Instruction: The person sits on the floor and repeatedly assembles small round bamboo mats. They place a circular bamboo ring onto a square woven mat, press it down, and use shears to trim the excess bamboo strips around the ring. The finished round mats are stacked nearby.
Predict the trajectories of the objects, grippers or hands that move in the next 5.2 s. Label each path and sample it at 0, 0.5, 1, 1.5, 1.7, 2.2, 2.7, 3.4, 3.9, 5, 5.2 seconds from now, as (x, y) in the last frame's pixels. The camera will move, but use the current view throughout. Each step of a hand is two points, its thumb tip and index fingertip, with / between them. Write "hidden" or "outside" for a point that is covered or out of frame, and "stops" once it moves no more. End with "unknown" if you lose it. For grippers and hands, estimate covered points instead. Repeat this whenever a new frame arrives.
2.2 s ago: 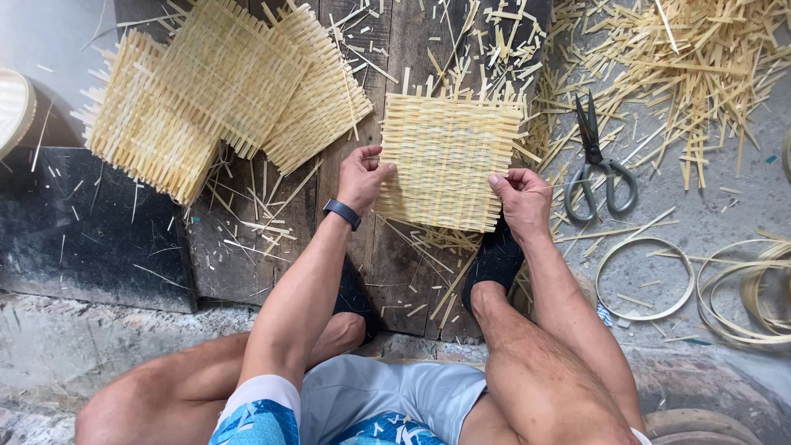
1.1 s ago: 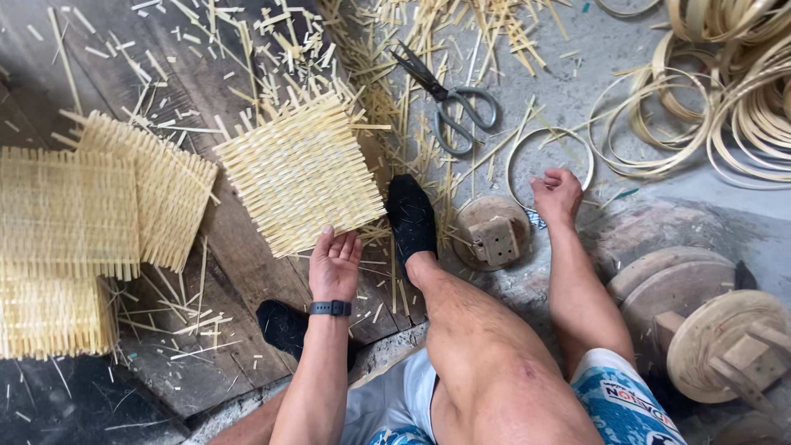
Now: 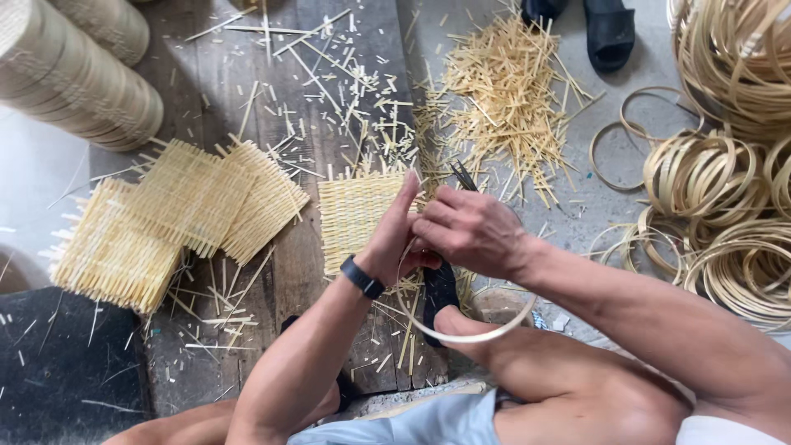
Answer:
square woven bamboo mat: (361, 220) (361, 220) (361, 220) (361, 220) (361, 220) (361, 220) (361, 220) (361, 220) (386, 209) (386, 217) (374, 224)
thin bamboo ring: (467, 282) (402, 309) (373, 250) (370, 238) (362, 222) (365, 218) (381, 219) (374, 215) (386, 213) (388, 216) (379, 220)
left hand: (403, 174)/(438, 234) (377, 222)/(398, 247) (332, 208)/(337, 227) (332, 208)/(333, 225) (319, 210)/(329, 214) (334, 230)/(330, 225) (343, 228)/(336, 225) (338, 221)/(332, 221) (373, 178)/(375, 173) (375, 184)/(374, 183) (366, 181)/(363, 184)
right hand: (425, 244)/(425, 229) (378, 255)/(387, 240) (440, 197)/(437, 223) (436, 191)/(424, 217) (414, 215)/(414, 213) (408, 217)/(412, 214) (423, 214)/(424, 215) (412, 214)/(415, 210) (376, 249)/(374, 263) (382, 195)/(389, 184) (378, 186)/(377, 188)

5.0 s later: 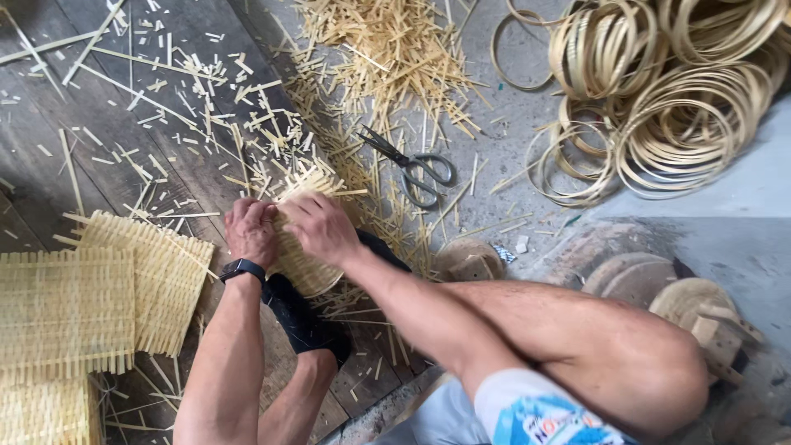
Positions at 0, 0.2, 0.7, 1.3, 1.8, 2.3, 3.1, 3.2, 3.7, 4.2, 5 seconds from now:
square woven bamboo mat: (303, 241) (296, 250) (295, 258) (287, 263) (281, 229) (341, 269) (346, 266) (354, 264) (357, 269) (344, 267) (345, 269)
thin bamboo ring: (303, 251) (296, 255) (290, 260) (287, 262) (281, 229) (339, 269) (346, 265) (354, 265) (357, 271) (343, 268) (344, 269)
round wooden mold with knob: hidden hidden hidden hidden hidden (338, 268) (348, 265) (355, 265) (358, 271) (345, 268) (347, 268)
gray-handled shears: (408, 166) (408, 166) (408, 166) (408, 166) (408, 166) (408, 166) (408, 166) (408, 166) (425, 197) (396, 225) (397, 219)
left hand: (271, 208)/(270, 206) (258, 209)/(257, 212) (236, 226)/(212, 218) (234, 265)/(241, 264) (253, 232)/(227, 216) (339, 315)/(339, 308) (307, 261)/(290, 259) (321, 256)/(301, 255) (324, 262)/(307, 259) (366, 296)/(332, 246) (380, 282)/(337, 243)
right hand: (285, 225)/(286, 208) (276, 208)/(277, 209) (225, 221)/(238, 221) (228, 253)/(252, 240) (431, 171)/(442, 156) (367, 281)/(350, 233) (358, 251)/(346, 235) (408, 198)/(410, 187) (449, 225)/(448, 210) (409, 238)/(421, 209) (407, 227)/(421, 208)

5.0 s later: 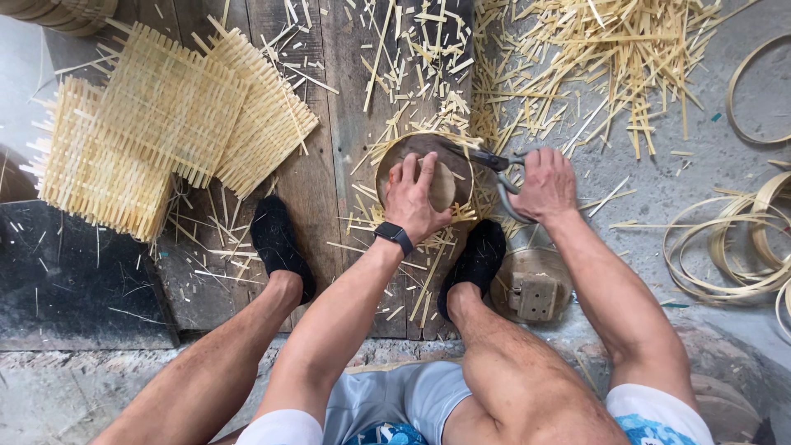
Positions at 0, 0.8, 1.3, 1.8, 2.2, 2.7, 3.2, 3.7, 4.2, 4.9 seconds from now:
square woven bamboo mat: (424, 180) (414, 176) (416, 179) (406, 178) (410, 183) (408, 182) hidden hidden hidden hidden
thin bamboo ring: (424, 180) (414, 177) (416, 181) (406, 179) (410, 184) (408, 184) (404, 182) (407, 182) (407, 183) (419, 186)
round wooden mold with knob: (426, 182) (417, 178) (419, 182) (410, 179) (413, 185) (412, 184) (407, 181) (410, 182) (412, 185) (421, 188)
gray-handled shears: (502, 166) (499, 162) (496, 164) (500, 157) (489, 167) (492, 165) (487, 160) (497, 157) (491, 167) (575, 127)
left hand: (446, 214)/(434, 152) (434, 215)/(409, 149) (415, 218)/(431, 157) (432, 212)/(392, 154) (437, 215)/(403, 157) (416, 216)/(421, 158) (436, 204)/(385, 152) (422, 216)/(413, 150) (406, 219)/(426, 160) (411, 145)/(400, 134)
right hand: (504, 178)/(531, 170) (518, 171)/(534, 167) (515, 174)/(530, 165) (505, 177)/(535, 165) (505, 176)/(525, 171) (506, 175)/(530, 169) (493, 183)/(518, 163) (500, 179)/(527, 160) (512, 177)/(528, 174) (548, 170)/(577, 148)

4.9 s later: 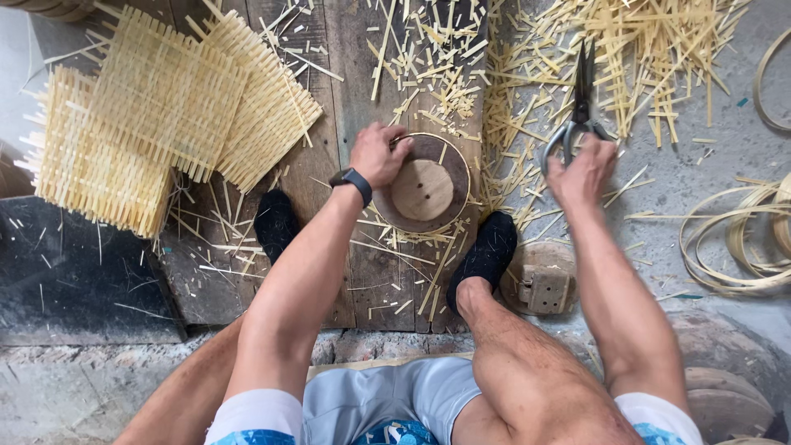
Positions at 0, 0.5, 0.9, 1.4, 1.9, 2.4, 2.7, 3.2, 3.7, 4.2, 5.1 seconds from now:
square woven bamboo mat: hidden hidden hidden hidden hidden (443, 175) (405, 177) outside hidden hidden hidden
thin bamboo ring: (420, 183) (433, 186) (432, 190) (434, 181) (426, 181) (443, 175) (405, 177) outside hidden hidden hidden
round wooden mold with knob: (421, 184) (431, 191) (434, 192) (435, 179) (428, 178) (448, 187) (466, 198) (513, 187) (479, 235) (462, 214) (410, 164)
square woven bamboo mat: (168, 93) (168, 93) (168, 93) (168, 93) (168, 93) (168, 93) (168, 93) (168, 93) (168, 93) (168, 93) (149, 95)
left hand: (411, 141)/(400, 129) (438, 135)/(431, 134) (392, 179)/(388, 175) (394, 196)/(402, 205) (401, 216)/(404, 221) (423, 195)/(424, 174) (368, 156)/(375, 153) (365, 76)/(357, 65) (381, 30)/(374, 4) (487, 124)/(469, 79) (148, 145)/(150, 158)
right hand: (551, 164)/(580, 141) (474, 178)/(477, 177) (474, 202)/(474, 201) (474, 217)/(467, 211) (459, 212)/(473, 191) (442, 210)/(434, 195) (490, 225)/(463, 185) (542, 219)/(509, 186) (509, 259)/(480, 247) (489, 243)/(473, 229) (470, 208)/(462, 204)

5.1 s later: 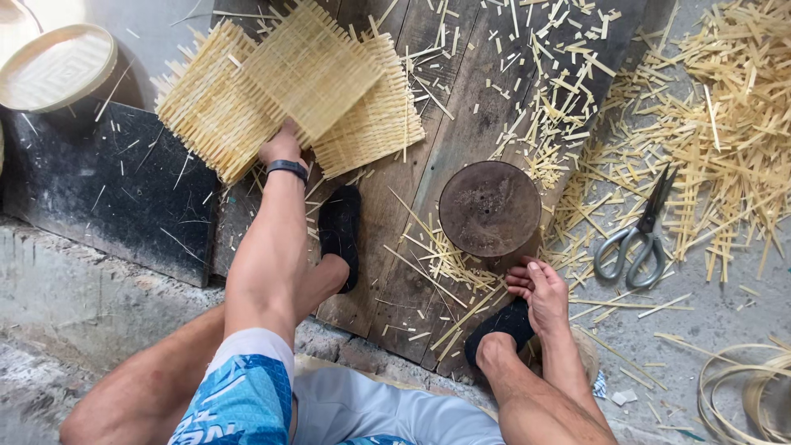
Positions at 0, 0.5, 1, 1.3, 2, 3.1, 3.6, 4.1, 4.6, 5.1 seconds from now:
square woven bamboo mat: (311, 70) (501, 190) (504, 201) (512, 195) stops
thin bamboo ring: hidden hidden hidden hidden (746, 369) (532, 375) (536, 242) (513, 254) (513, 265) (514, 221)
left hand: (285, 107)/(274, 118) (426, 201)/(427, 204) (449, 197)/(442, 193) (449, 192)/(446, 190) (413, 161)/(400, 147) (523, 217)/(519, 281) (451, 182)/(482, 207) (465, 169)/(464, 192) (485, 180)/(462, 202) (469, 157)/(461, 185)
right hand: (532, 266)/(523, 261) (565, 244)/(548, 228) (534, 226)/(544, 223) (537, 220)/(550, 220) (678, 366)/(681, 365) (505, 311)/(517, 298) (633, 226)/(615, 209) (639, 228)/(600, 259) (614, 219)/(608, 265) (606, 219)/(582, 238)

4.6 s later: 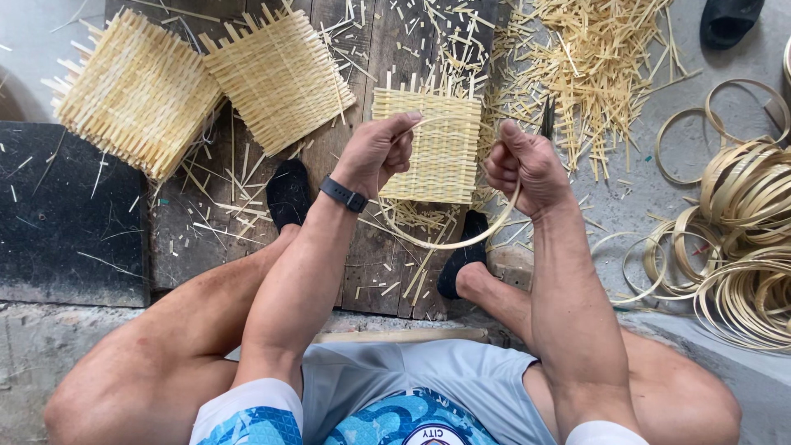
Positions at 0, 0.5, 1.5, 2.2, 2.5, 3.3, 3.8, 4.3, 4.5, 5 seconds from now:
thin bamboo ring: (447, 183) (439, 150) (424, 141) (422, 145) (424, 146) (420, 150) (421, 147) (421, 151) (425, 146) (423, 155)
left hand: (408, 114)/(392, 137) (389, 100)/(387, 128) (381, 138)/(375, 134) (377, 141)/(373, 136) (380, 143)/(374, 138) (426, 106)/(421, 105) (428, 105)/(424, 102) (429, 100)/(421, 106) (430, 98)/(424, 104) (428, 110)/(415, 100)
right hand: (514, 121)/(518, 161) (508, 130)/(494, 152) (467, 145)/(471, 141) (465, 145)/(470, 141) (466, 148)/(471, 142) (392, 185)/(392, 149) (395, 178)/(392, 148) (399, 174)/(403, 140) (436, 107)/(444, 90) (451, 90)/(441, 98)

